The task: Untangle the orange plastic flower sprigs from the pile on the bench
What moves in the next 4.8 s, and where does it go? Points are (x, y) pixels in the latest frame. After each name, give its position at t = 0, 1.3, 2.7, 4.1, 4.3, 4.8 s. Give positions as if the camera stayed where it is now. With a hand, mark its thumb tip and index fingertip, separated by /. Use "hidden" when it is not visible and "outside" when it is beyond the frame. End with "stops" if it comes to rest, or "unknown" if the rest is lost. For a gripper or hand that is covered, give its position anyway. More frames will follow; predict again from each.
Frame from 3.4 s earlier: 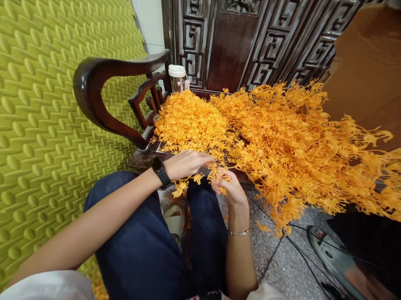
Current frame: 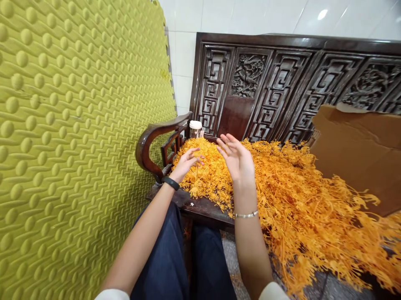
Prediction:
orange plastic flower sprig: hidden (224, 217) (212, 224) (189, 212) (189, 214) (195, 214)
left hand: (200, 159)/(201, 150) (236, 203)/(235, 195) (220, 222)/(225, 224) (187, 211)/(188, 207) (195, 213)/(191, 208) (205, 220)/(201, 213)
right hand: (230, 145)/(226, 135) (231, 211)/(232, 206) (233, 210)/(233, 210) (229, 213)/(227, 208) (224, 215)/(219, 209) (210, 227)/(214, 225)

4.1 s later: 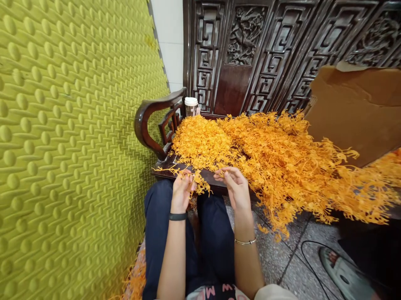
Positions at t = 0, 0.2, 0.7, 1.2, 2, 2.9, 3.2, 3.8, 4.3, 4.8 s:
orange plastic flower sprig: (190, 178) (190, 179) (196, 179) (204, 184) (212, 190) (193, 181) (190, 180) (189, 186) (194, 181) (204, 191)
left hand: (188, 177)/(189, 174) (196, 177)/(192, 174) (204, 182)/(201, 178) (216, 189)/(211, 191) (223, 191)/(215, 202) (194, 184)/(192, 182) (184, 181)/(186, 180) (194, 191)/(190, 196) (205, 186)/(199, 179) (213, 187)/(208, 193)
right hand: (225, 174)/(223, 171) (221, 176)/(216, 172) (209, 187)/(213, 186) (220, 183)/(221, 179) (224, 181)/(228, 180) (219, 176)/(219, 176) (214, 179)/(215, 177) (204, 184)/(205, 185) (203, 185)/(203, 185) (213, 181)/(214, 185)

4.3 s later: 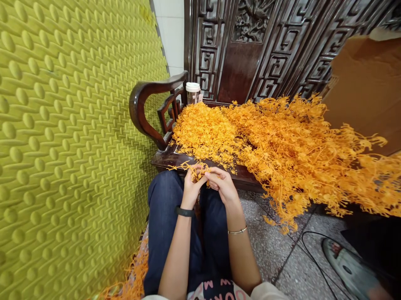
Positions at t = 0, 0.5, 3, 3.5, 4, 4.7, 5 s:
orange plastic flower sprig: (196, 171) (207, 181) (198, 179) (197, 178) (186, 171) (187, 170) (198, 174)
left hand: (208, 176)/(202, 169) (217, 177)/(211, 183) (203, 171)/(199, 179) (201, 171)/(199, 176) (193, 172)/(187, 167) (197, 173)/(188, 167) (205, 175)/(199, 168)
right hand: (206, 175)/(206, 175) (217, 170)/(217, 175) unknown

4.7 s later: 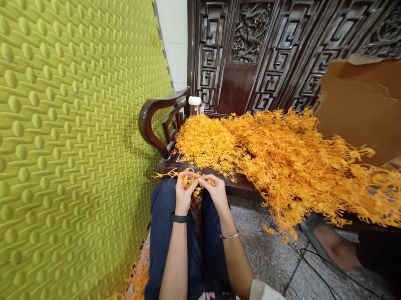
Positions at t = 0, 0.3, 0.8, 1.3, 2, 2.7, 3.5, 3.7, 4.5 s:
orange plastic flower sprig: (189, 178) (199, 182) (201, 186) (196, 188) (189, 180) (187, 176) (192, 178) (193, 176) (201, 183)
small bunch of orange plastic florets: hidden hidden hidden hidden (222, 181) (217, 183) (213, 187) (214, 185) hidden
left hand: (198, 181)/(190, 175) (206, 183)/(200, 176) (206, 185)/(202, 179) (203, 185)/(197, 182) (197, 178)/(193, 175) (198, 181)/(189, 177) (202, 179)/(197, 179) (202, 178)/(199, 178) (208, 183)/(208, 181)
right hand: (200, 181)/(201, 180) (209, 180)/(208, 179) (210, 179)/(210, 182) (208, 177)/(206, 181) (226, 171)/(224, 181) (208, 178)/(209, 180) (203, 187)/(203, 187) (207, 184)/(207, 184) (213, 178)/(214, 180)

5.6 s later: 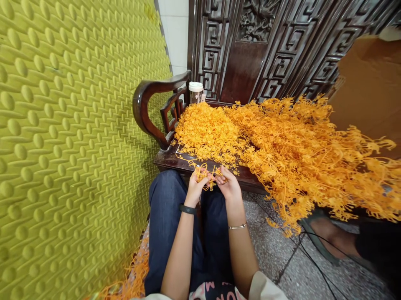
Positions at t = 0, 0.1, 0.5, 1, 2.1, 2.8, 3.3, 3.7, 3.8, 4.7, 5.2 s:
orange plastic flower sprig: (202, 174) (202, 174) (197, 172) (202, 175) (193, 174) (194, 173) (201, 177) (198, 177) (198, 177) (198, 177) (202, 177)
left hand: (211, 176)/(207, 172) (210, 175)/(206, 172) (207, 173)/(203, 168) (209, 174)/(208, 174) (192, 171)/(194, 169) (205, 172)/(199, 174) (210, 177)/(211, 175) (208, 177)/(210, 173) (209, 177)/(210, 172) (206, 177)/(211, 175) (212, 176)/(214, 173)
right hand: (221, 167)/(219, 171) (219, 167)/(218, 172) (208, 173)/(210, 170) (210, 171)/(212, 176) (218, 167)/(214, 165) (207, 171)/(207, 173) (214, 172)/(217, 178) (213, 171)/(216, 176) (214, 171)/(216, 174) unknown

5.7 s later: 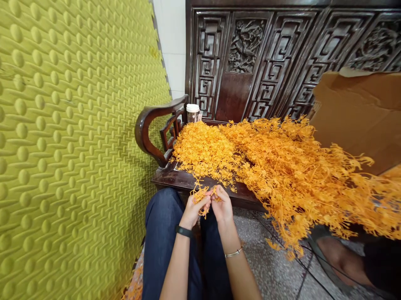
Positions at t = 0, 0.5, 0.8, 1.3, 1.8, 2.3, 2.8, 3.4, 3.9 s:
orange plastic flower sprig: (201, 197) (211, 204) (200, 197) (195, 192) (193, 191) (191, 190) (190, 193) (193, 198) (196, 195)
small bunch of orange plastic florets: (217, 196) (224, 194) (230, 193) (226, 194) (225, 201) (221, 198) (218, 196) (214, 203) (216, 205)
left hand: (210, 197)/(212, 194) (221, 207)/(226, 205) (209, 196)/(212, 190) (203, 193)/(202, 183) (202, 199)/(199, 180) (200, 201)/(197, 178) (199, 204)/(193, 177) (201, 206)/(195, 177) (205, 199)/(200, 178)
right hand: (216, 188)/(218, 195) (222, 187)/(225, 194) (233, 181)/(232, 191) (223, 186)/(224, 186) (219, 191)/(216, 187) (214, 187)/(215, 202) (208, 191)/(205, 192) (202, 204)/(198, 203) (205, 212)/(205, 209)

